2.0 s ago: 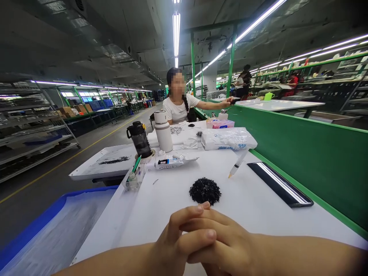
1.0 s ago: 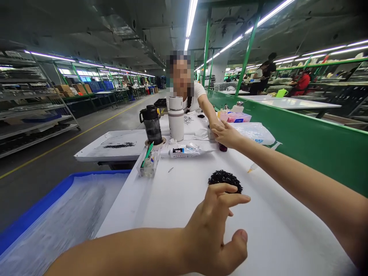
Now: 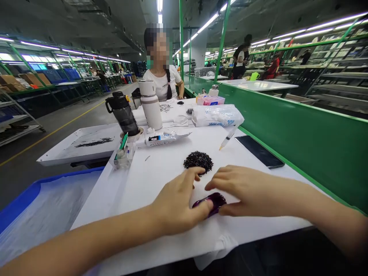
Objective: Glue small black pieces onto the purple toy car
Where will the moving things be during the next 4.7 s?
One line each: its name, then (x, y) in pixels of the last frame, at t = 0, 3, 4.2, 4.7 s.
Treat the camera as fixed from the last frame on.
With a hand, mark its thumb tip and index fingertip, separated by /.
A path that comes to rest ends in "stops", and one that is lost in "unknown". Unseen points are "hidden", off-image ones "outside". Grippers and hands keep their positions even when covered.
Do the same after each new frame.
purple toy car: (210, 204) (206, 193) (207, 203) (206, 202)
glue syringe with orange tip: (229, 136) hidden (221, 126) (221, 126)
left hand: (207, 202)/(204, 171) (199, 198)/(197, 195) (204, 214)/(204, 190) (201, 213)/(202, 189)

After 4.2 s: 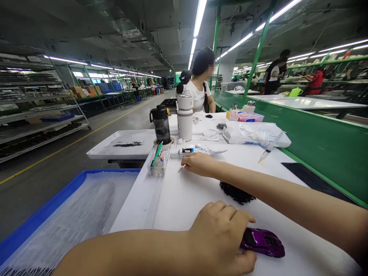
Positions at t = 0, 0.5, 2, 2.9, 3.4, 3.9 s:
purple toy car: (260, 242) (258, 239) (249, 220) (254, 227) (255, 228) (249, 228)
left hand: (256, 256)/(253, 222) (252, 253)/(252, 222) (232, 214)/(236, 219) (234, 224)/(238, 232) (236, 225)/(241, 236) (238, 227)/(242, 231)
right hand: (182, 168)/(182, 165) (186, 170)/(187, 167) (261, 213)/(255, 215) unknown

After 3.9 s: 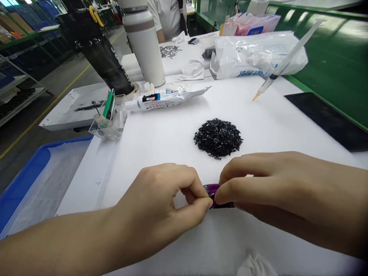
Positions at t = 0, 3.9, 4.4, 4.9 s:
purple toy car: (215, 195) (228, 200) (227, 199) (232, 208)
glue syringe with orange tip: (285, 63) hidden (266, 218) (361, 29)
left hand: (200, 197)/(202, 206) (220, 209)/(208, 209) (218, 208)/(206, 210) (213, 216)/(207, 218)

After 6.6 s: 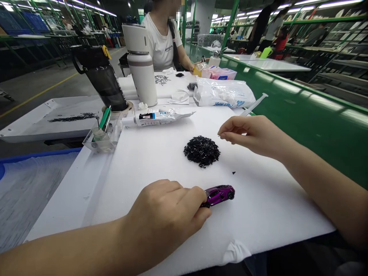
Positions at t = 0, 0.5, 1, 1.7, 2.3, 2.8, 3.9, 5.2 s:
purple toy car: (217, 195) (216, 196) (213, 194) (211, 194) (208, 193) (206, 193) (212, 191) (215, 192)
small black piece: (233, 172) (233, 172) (228, 176) (220, 181) hidden hidden hidden hidden
left hand: (202, 199)/(199, 205) (206, 203)/(199, 201) (202, 199)/(197, 199) (199, 200)/(198, 196) (200, 201)/(196, 197) (199, 198)/(195, 198) (200, 198)/(195, 201) (200, 202)/(208, 201)
right hand: (219, 136)/(217, 138) (245, 168)/(245, 172) (243, 171)/(242, 177) (223, 179)/(223, 181) (218, 197)/(213, 198) (216, 195)/(209, 195) (226, 182)/(218, 174) (231, 198)/(215, 202)

